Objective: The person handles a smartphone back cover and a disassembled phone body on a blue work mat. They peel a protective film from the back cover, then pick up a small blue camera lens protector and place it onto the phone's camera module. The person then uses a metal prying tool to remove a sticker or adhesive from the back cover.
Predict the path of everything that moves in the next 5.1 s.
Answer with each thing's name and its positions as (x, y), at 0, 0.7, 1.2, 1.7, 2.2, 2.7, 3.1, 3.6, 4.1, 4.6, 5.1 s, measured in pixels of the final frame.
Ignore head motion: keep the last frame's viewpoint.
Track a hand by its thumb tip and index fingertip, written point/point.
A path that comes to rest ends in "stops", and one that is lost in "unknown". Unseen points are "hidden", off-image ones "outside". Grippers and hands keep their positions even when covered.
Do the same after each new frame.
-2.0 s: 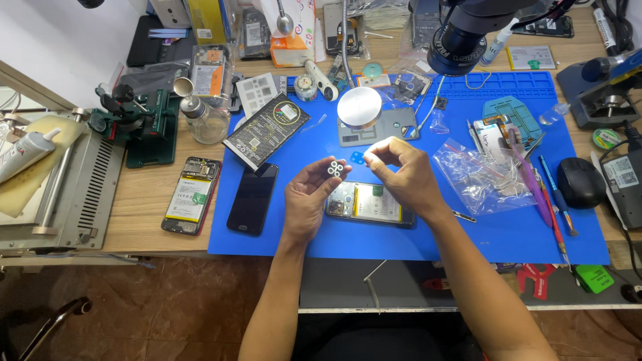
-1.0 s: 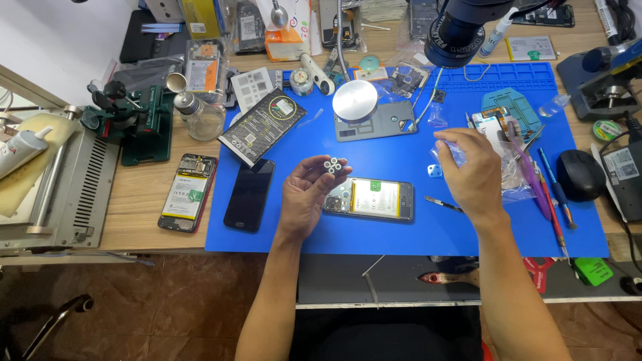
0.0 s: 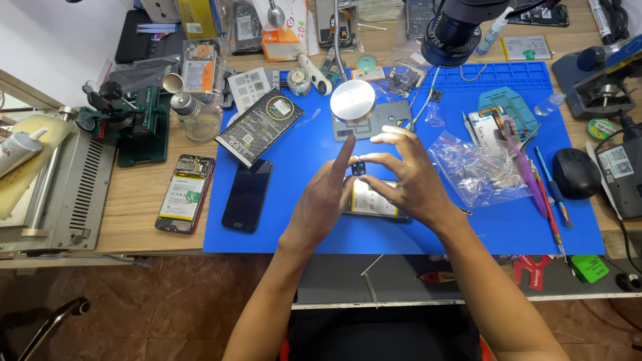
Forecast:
black square camera lens cover: (358, 168) (364, 172) (348, 175) (339, 181) (331, 181) (328, 190) (323, 198) (325, 191) (329, 204) stops
left hand: (352, 177)/(352, 138) (333, 181)/(332, 156) (334, 184)/(333, 170) (335, 188)/(331, 183) (332, 190)/(324, 177) (332, 198)/(321, 195) (330, 206)/(316, 199) (323, 202)/(319, 193) (306, 196)/(312, 189) (318, 210)/(322, 208) (320, 214)/(325, 210)
right hand: (364, 173)/(363, 156) (366, 179)/(368, 163) (353, 180)/(350, 165) (346, 183)/(343, 172) (345, 177)/(341, 167) (327, 196)/(325, 183) (330, 206)/(321, 190) (332, 197)/(326, 186) (338, 205)/(336, 205) stops

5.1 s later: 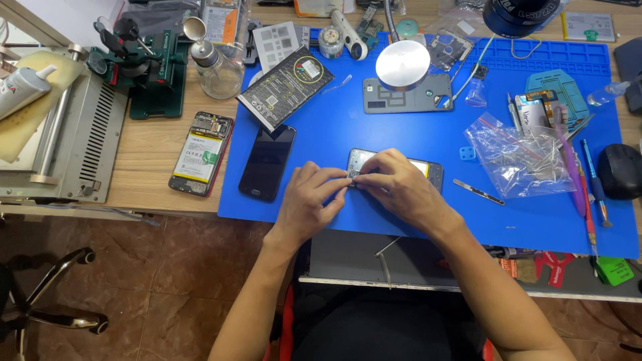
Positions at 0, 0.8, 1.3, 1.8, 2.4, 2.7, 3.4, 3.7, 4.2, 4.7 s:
left hand: (344, 188)/(350, 184) (342, 197)/(353, 180) (343, 196)/(353, 184) (342, 199)/(350, 188) (343, 194)/(353, 184) (349, 182)/(349, 170) (352, 181)/(353, 171) (351, 183)/(347, 169) (352, 183)/(351, 169) (351, 182)/(352, 168)
right hand: (363, 184)/(358, 183) (369, 194)/(358, 185) (371, 191)/(359, 186) (372, 190)/(359, 184) (371, 181)/(365, 174) (376, 176)/(373, 169) (367, 177)/(366, 171) stops

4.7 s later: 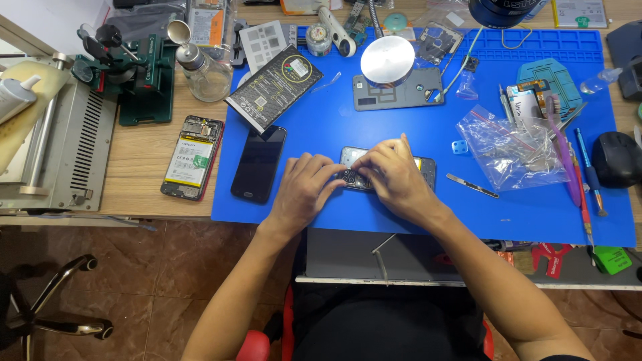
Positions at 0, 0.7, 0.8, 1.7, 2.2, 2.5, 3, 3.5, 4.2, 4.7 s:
black square camera lens cover: (352, 178) (347, 177) (346, 176) (347, 179) (344, 179) (345, 180) (345, 178) (340, 172) (344, 176) (346, 175)
right hand: (359, 172)/(358, 169) (359, 179)/(354, 170) (355, 181)/(350, 168) (351, 180)/(345, 167) (351, 180)/(349, 169) (353, 180)/(349, 169) (361, 176)/(360, 165) (379, 161)/(378, 153) (355, 172)/(352, 165) (351, 179)/(350, 166)

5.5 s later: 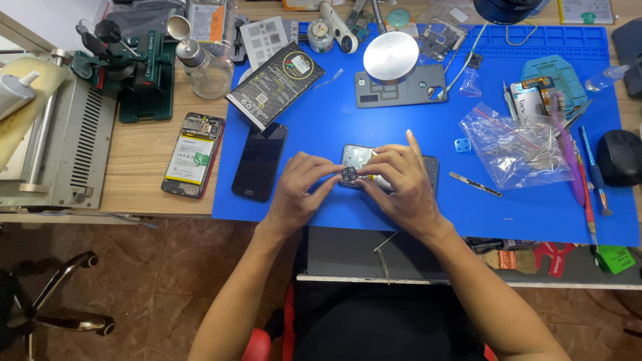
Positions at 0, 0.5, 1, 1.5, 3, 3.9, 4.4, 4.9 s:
left hand: (340, 177)/(344, 169) (344, 179)/(345, 167) (351, 187)/(340, 176) (353, 190)/(348, 171) (344, 183)/(343, 171) (345, 180)/(346, 165) (346, 182)/(348, 161) (338, 177)/(340, 174)
right hand: (356, 180)/(360, 172) (369, 175)/(371, 167) (355, 188)/(355, 173) (358, 185)/(358, 170) (364, 171)/(359, 162) (362, 176)/(362, 164) (360, 179)/(362, 166) (357, 181)/(360, 169)

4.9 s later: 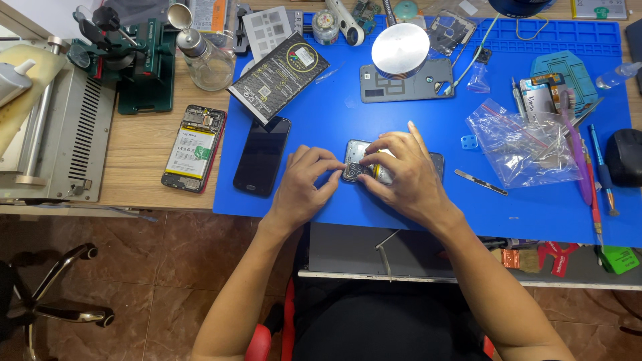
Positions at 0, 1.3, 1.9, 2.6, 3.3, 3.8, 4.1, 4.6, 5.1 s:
black square camera lens cover: (354, 171) (353, 171) (353, 171) (357, 171) (354, 171) (354, 171) (353, 171) (370, 130) (375, 129)
left hand: (341, 172)/(344, 169) (339, 184)/(348, 174) (341, 185)/(348, 173) (340, 190)/(356, 173) (331, 166)/(337, 145) (323, 162)/(331, 144) (322, 160)/(331, 145) (374, 154)/(369, 122) (376, 149)/(373, 121)
right hand: (360, 176)/(363, 164) (361, 175)/(363, 165) (367, 173)/(359, 168) (384, 173)/(363, 171) (399, 190)/(407, 146) (395, 197)/(409, 147) (391, 184)/(404, 153) (408, 162)/(405, 150) (411, 172)/(404, 157)

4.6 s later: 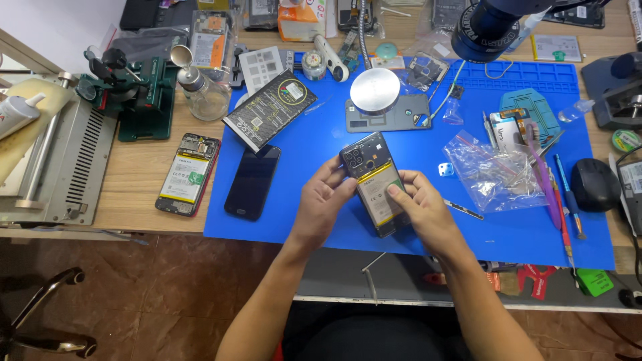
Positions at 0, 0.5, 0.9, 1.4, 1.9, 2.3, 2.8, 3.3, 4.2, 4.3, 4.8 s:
black square camera lens cover: (353, 158) (357, 158) (351, 159) (355, 158) (352, 158) (352, 159) (366, 148) (320, 146) (301, 131) (306, 130) (310, 132)
gray phone body with exposed battery: (376, 185) (374, 190) (370, 193) (371, 195) (370, 194) (369, 195) (375, 187) (343, 177) (313, 169) stops
gray phone back cover: (388, 115) (388, 115) (388, 115) (388, 115) (388, 115) (388, 115) (388, 115) (388, 115) (402, 157) (402, 171) (400, 171)
left hand: (356, 180)/(352, 151) (359, 176)/(356, 150) (361, 162)/(358, 153) (350, 157)/(362, 153) (359, 159)/(360, 149) (359, 161)/(358, 151) (334, 175)/(301, 139) (353, 170)/(364, 160) (322, 162)/(312, 158) (325, 163)/(304, 150) (323, 167)/(297, 148)
right hand: (389, 188)/(388, 176) (392, 197)/(386, 183) (388, 200)/(382, 185) (391, 200)/(385, 187) (390, 199)/(384, 186) (388, 200)/(383, 187) (396, 193)/(391, 180) (394, 181)/(389, 181) (415, 172)/(426, 189) (424, 183)/(428, 174) (460, 214)/(460, 203)

